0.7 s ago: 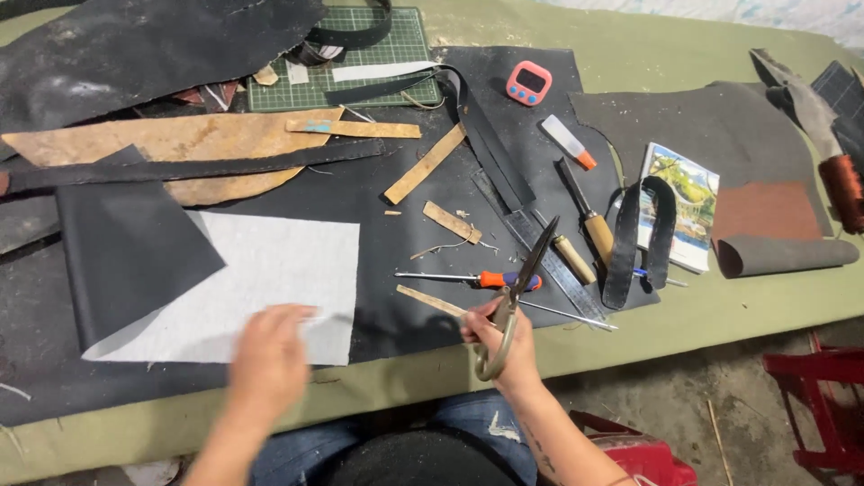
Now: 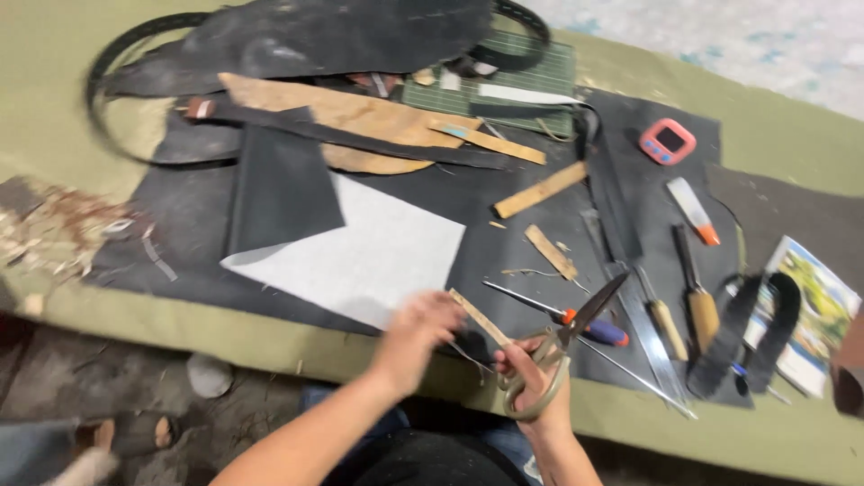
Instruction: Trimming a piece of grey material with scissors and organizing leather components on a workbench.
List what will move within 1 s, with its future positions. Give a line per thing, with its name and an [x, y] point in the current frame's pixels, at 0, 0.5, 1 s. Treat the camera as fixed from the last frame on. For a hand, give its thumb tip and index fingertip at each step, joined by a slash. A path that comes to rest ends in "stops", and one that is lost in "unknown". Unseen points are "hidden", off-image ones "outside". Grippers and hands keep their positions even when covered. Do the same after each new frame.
large metal scissors: [560, 344] [559, 344] [573, 357]
left hand: [443, 303]/[449, 301] [425, 300]/[433, 292] [392, 270]/[400, 270]

